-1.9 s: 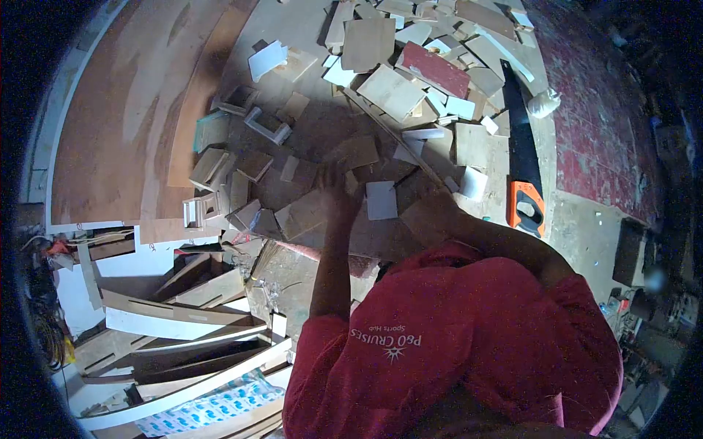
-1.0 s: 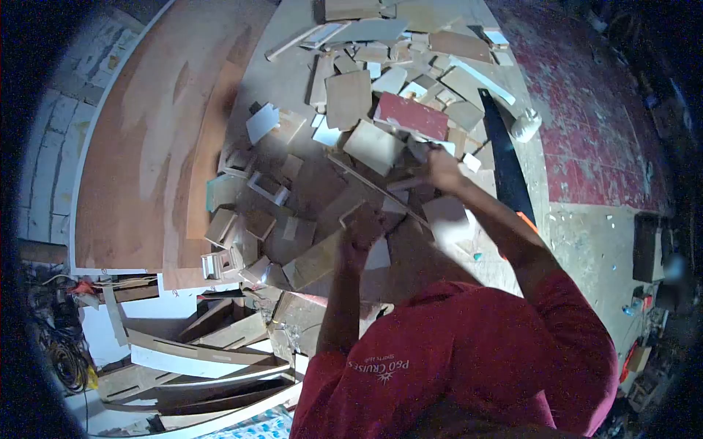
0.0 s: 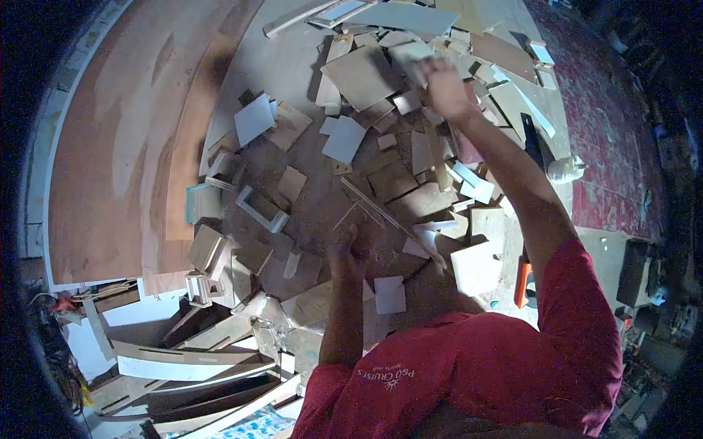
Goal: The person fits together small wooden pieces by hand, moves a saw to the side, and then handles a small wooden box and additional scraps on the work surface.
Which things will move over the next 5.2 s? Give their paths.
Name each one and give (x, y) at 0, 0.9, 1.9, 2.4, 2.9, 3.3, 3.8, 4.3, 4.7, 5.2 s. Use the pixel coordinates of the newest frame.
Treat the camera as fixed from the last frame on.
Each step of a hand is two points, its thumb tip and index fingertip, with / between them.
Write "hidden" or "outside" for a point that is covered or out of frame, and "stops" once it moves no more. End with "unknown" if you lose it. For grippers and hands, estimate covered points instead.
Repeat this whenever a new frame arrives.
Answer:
small brown wooden piece: (354, 225) (366, 258) (415, 332) (416, 339) (429, 356) (425, 329) (370, 260) (329, 182) hidden hidden
left hand: (352, 230)/(358, 221) (335, 260)/(358, 238) (387, 322)/(403, 305) (395, 328)/(416, 319) (450, 359)/(407, 353) (445, 341)/(416, 317) (386, 268)/(367, 249) (344, 185)/(316, 168) (352, 140)/(320, 117) (339, 98)/(312, 91)
right hand: (421, 91)/(422, 64) (396, 223)/(390, 213) (439, 337)/(440, 324) (432, 348)/(438, 334) (450, 343)/(435, 321) (444, 323)/(435, 300) (474, 276)/(477, 268) (465, 204)/(470, 178) (396, 127)/(383, 107) (401, 84)/(403, 57)

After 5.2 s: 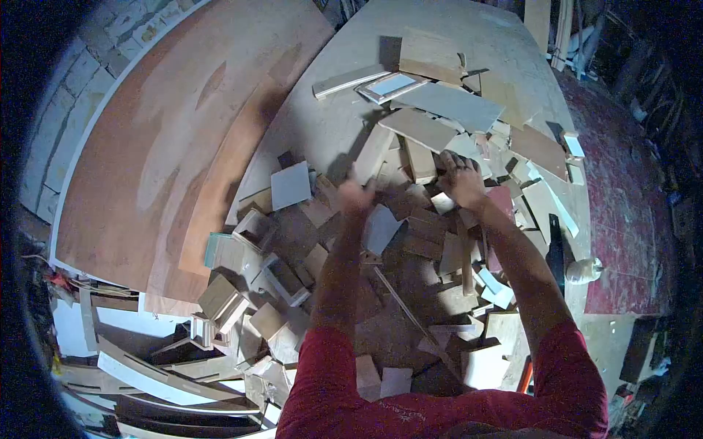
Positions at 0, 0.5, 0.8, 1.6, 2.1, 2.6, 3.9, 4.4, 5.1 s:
long narrow wooden block with white edge: (371, 156) (357, 145) (346, 134) stops
square plywood block: (484, 365) (484, 365) (484, 365) (484, 365) (484, 365) (484, 365) (484, 365) (472, 387) (463, 425)
rectangular plywood plank: hidden hidden hidden hidden hidden (436, 261) (458, 418) (437, 422) (435, 420)
long thin wooden stick: (415, 320) (415, 320) (415, 320) (415, 320) (415, 320) (415, 320) (415, 320) (415, 320) (430, 332)
left hand: (378, 182)/(353, 169) (342, 167)/(346, 172) (359, 161)/(336, 150) (399, 150)/(371, 135) (366, 148)/(356, 150) (392, 262)/(433, 261) (435, 430)/(449, 411) (413, 432)/(421, 411) (412, 432)/(417, 407)
right hand: (441, 179)/(446, 151) (442, 179)/(445, 160) (442, 179)/(444, 157) (441, 178)/(445, 155) (444, 179)/(445, 154) (458, 276)/(453, 242) (484, 420)/(489, 404) (463, 383)/(491, 346) (464, 383)/(467, 370)

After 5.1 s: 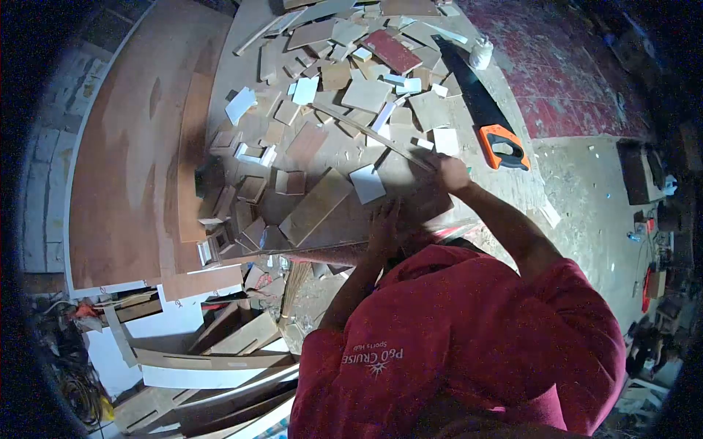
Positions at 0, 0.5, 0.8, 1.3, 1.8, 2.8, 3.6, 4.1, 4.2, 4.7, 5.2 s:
thin light plywood sheet: (429, 110) (429, 110) (423, 111) (375, 93) (364, 96) stops
rectangular plywood plank: (423, 206) (425, 204) (425, 202) (423, 202) (400, 204) stops
long thin wooden stick: (373, 135) (358, 143) stops
small white-faced wooden box: (445, 142) (445, 142) (445, 142) (445, 142) (445, 142) (445, 142) (463, 169) (460, 167) (461, 166) (458, 168) (454, 153)
small white wooden block: hidden hidden hidden hidden hidden (457, 153) (453, 159) (455, 159) (454, 158) (450, 156) (444, 144)
left hand: (411, 233)/(398, 199) (412, 231)/(399, 198) (416, 231)/(399, 199) (425, 221)/(407, 198) (407, 234)/(378, 218) (410, 225)/(378, 209) (456, 195)/(431, 177) (458, 194)/(431, 174) (457, 192)/(431, 172) (454, 191)/(430, 173) (453, 177)/(426, 161)
right hand: (432, 170)/(427, 158) (410, 142)/(407, 130) (429, 117)/(436, 88) (398, 102)/(393, 94) (445, 159)/(430, 142) (465, 163)/(458, 141) (458, 163)/(461, 153) (457, 165)/(452, 157) (463, 171)/(452, 163) (452, 171)/(457, 160) (455, 151)/(454, 151)

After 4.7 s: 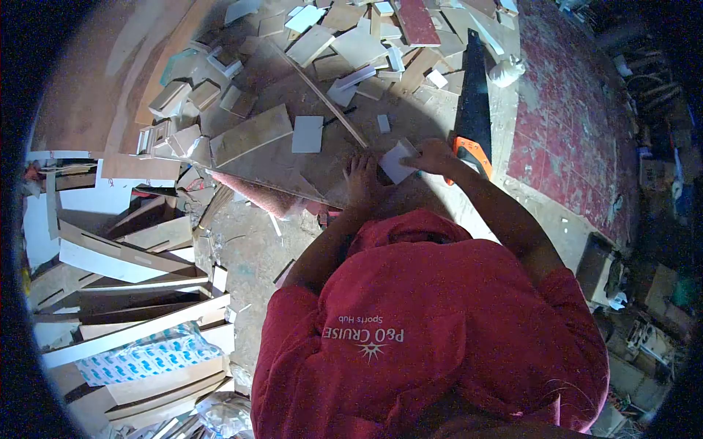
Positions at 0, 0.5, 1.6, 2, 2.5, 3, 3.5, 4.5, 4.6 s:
small white-faced wooden box: (398, 164) (405, 146) (414, 129) (411, 127) (416, 119) (481, 97) (537, 102) (518, 60) (520, 62)
small white wooden block: (409, 147) (410, 132) (418, 129) (417, 127) (430, 124) (446, 121) (462, 123) (450, 69) (450, 69)
left hand: (394, 184)/(378, 153) (398, 169)/(379, 139) (411, 169)/(387, 133) (410, 166)/(388, 131) (409, 163)/(385, 134) (427, 153)/(415, 126) (441, 148)/(427, 97) (382, 71)/(435, 78) (383, 73)/(437, 78)
right hand: (401, 163)/(415, 155) (417, 146)/(418, 145) (420, 135)/(428, 133) (420, 137)/(426, 132) (405, 156)/(415, 117) (424, 152)/(438, 107) (443, 154)/(453, 85) (458, 106)/(463, 75) (455, 108)/(460, 76)

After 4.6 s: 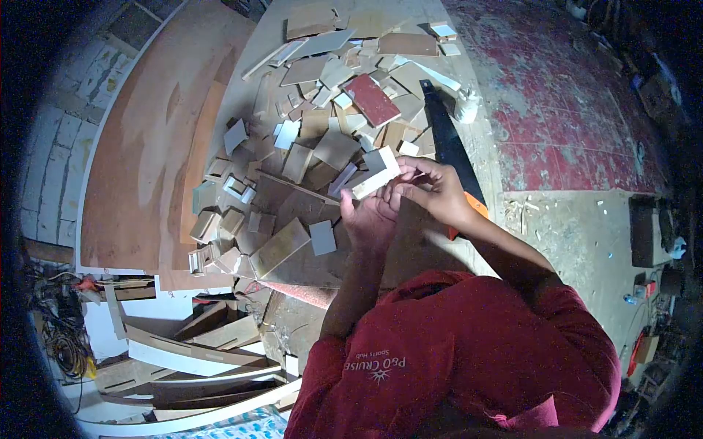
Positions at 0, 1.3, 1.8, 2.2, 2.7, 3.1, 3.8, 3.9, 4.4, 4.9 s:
small white-faced wooden box: (372, 178) (396, 207) (402, 217) (402, 216) (401, 211) (380, 196) (399, 209) (404, 216) (420, 215) (421, 196)
small white wooden block: (388, 159) (419, 196) hidden hidden hidden hidden hidden hidden hidden hidden
white rectangular wooden side panel: hidden hidden hidden hidden hidden hidden hidden hidden (384, 196) (381, 181)
left hand: (339, 189)/(384, 168) (399, 231)/(378, 190) (401, 234)/(380, 207) (405, 238)/(381, 206) (410, 227)/(379, 203) (371, 213)/(384, 195) (408, 229)/(378, 204) (412, 232)/(381, 207) (385, 203)/(384, 200) (378, 188)/(383, 180)
right hand: (401, 193)/(397, 161) (414, 222)/(399, 179) (412, 220)/(398, 194) (409, 208)/(398, 189) (418, 201)/(415, 199) (406, 190)/(397, 178) (406, 212)/(402, 191) (408, 221)/(406, 197) (421, 215)/(422, 205) (427, 183)/(420, 178)

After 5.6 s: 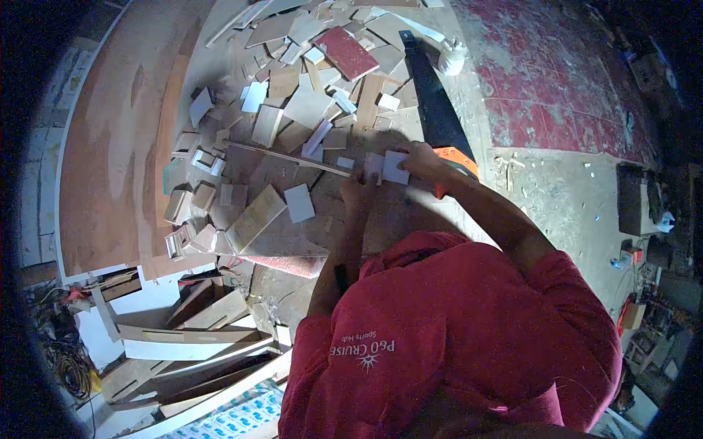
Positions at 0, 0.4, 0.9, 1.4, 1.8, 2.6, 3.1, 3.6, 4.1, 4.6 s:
small white-faced wooden box: (397, 167) (396, 165) (397, 165) (395, 165) (396, 165) (378, 130) (372, 124) (361, 169) (383, 187) (383, 188)
white rectangular wooden side panel: (373, 167) (375, 163) (378, 162) (376, 161) (375, 162) (359, 126) (345, 121) (345, 183) (366, 195) (365, 197)
left hand: (374, 175)/(367, 173) (377, 173)/(370, 175) (384, 169)/(378, 166) (378, 171)/(376, 167) (374, 167)/(375, 167) (352, 147)/(360, 140) (395, 150)/(365, 125) (370, 187)/(347, 164) (385, 211)/(358, 166) (383, 206)/(353, 166)
right hand: (399, 169)/(392, 149) (397, 173)/(396, 147) (402, 180)/(395, 146) (398, 180)/(396, 144) (405, 180)/(394, 147) (388, 148)/(388, 100) (383, 146)/(402, 93) (392, 178)/(378, 134) (400, 200)/(378, 153) (401, 199)/(379, 156)

